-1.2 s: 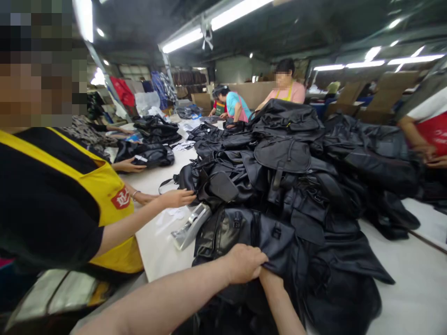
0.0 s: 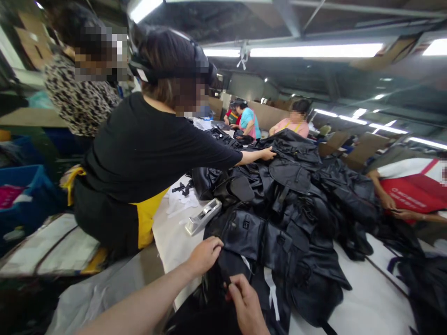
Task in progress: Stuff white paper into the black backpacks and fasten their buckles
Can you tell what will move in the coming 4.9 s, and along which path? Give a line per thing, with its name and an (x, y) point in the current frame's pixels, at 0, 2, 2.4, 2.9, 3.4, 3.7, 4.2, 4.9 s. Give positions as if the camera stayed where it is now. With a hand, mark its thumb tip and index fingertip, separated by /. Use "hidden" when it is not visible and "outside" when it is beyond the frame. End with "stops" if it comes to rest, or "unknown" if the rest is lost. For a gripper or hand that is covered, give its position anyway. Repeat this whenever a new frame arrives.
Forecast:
black backpack with two buckled pockets: (244, 274) (249, 265) (241, 262) (245, 262) (245, 257) stops
left hand: (220, 249)/(224, 250) (246, 258)/(243, 262) (225, 241)/(228, 242) (238, 231)/(236, 233) (241, 223)/(236, 228) (239, 223)/(234, 227) (239, 226)/(237, 229) (236, 237)/(237, 240)
right hand: (232, 283)/(227, 287) (247, 274)/(243, 286) (244, 248)/(241, 253) (231, 264)/(231, 266) (239, 241)/(238, 244) (239, 240)/(238, 243) (242, 227)/(241, 227) (240, 216)/(241, 219)

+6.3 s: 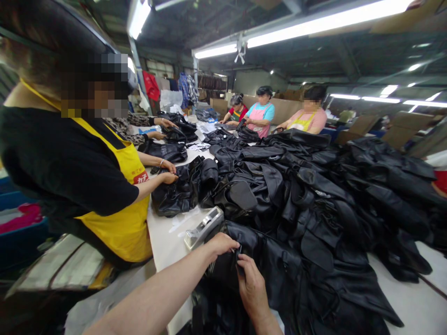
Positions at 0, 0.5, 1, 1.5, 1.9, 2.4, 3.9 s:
black backpack with two buckled pockets: (248, 284) (248, 284) (246, 282) (245, 282) (245, 283) (246, 283) (247, 295)
left hand: (239, 246)/(238, 249) (239, 246)/(237, 249) (239, 249)/(238, 252) (236, 250)/(236, 253) (231, 253)/(234, 255) (231, 255)/(234, 257) (230, 251)/(229, 253)
right hand: (244, 271)/(237, 266) (244, 265)/(238, 261) (244, 237)/(244, 240) (245, 242)/(244, 251) (238, 251)/(241, 260) (239, 245)/(239, 255) (289, 278)/(285, 280)

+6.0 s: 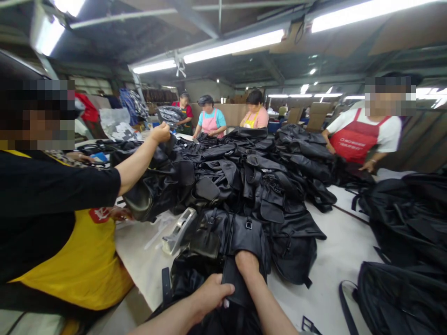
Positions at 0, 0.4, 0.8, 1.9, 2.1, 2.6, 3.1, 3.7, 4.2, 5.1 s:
black backpack with two buckled pockets: (218, 272) (217, 275) (219, 272) (227, 258) stops
left hand: (232, 290)/(233, 292) (231, 284)/(229, 290) (228, 269)/(226, 276) (248, 224)/(244, 232) (247, 224)/(245, 232) (250, 234)/(246, 240) (244, 240)/(243, 244) (244, 236)/(248, 239) (250, 232)/(247, 237) (247, 235)/(247, 239)

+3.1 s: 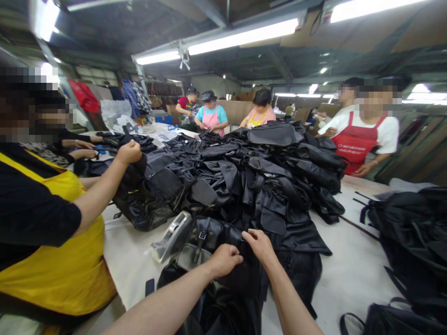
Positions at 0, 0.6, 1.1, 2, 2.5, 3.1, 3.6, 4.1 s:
left hand: (240, 259)/(239, 264) (241, 255)/(245, 258) (248, 250)/(244, 256) (244, 253)/(244, 257) (242, 253)/(242, 258) (237, 258)/(240, 262) (238, 260)/(239, 264) (235, 264)/(238, 268)
right hand: (247, 232)/(248, 233) (249, 274)/(245, 268) (249, 279)/(243, 273) (250, 238)/(249, 240) (248, 239)/(249, 246) (242, 254)/(244, 266) (249, 251)/(248, 261) (244, 257)/(244, 264)

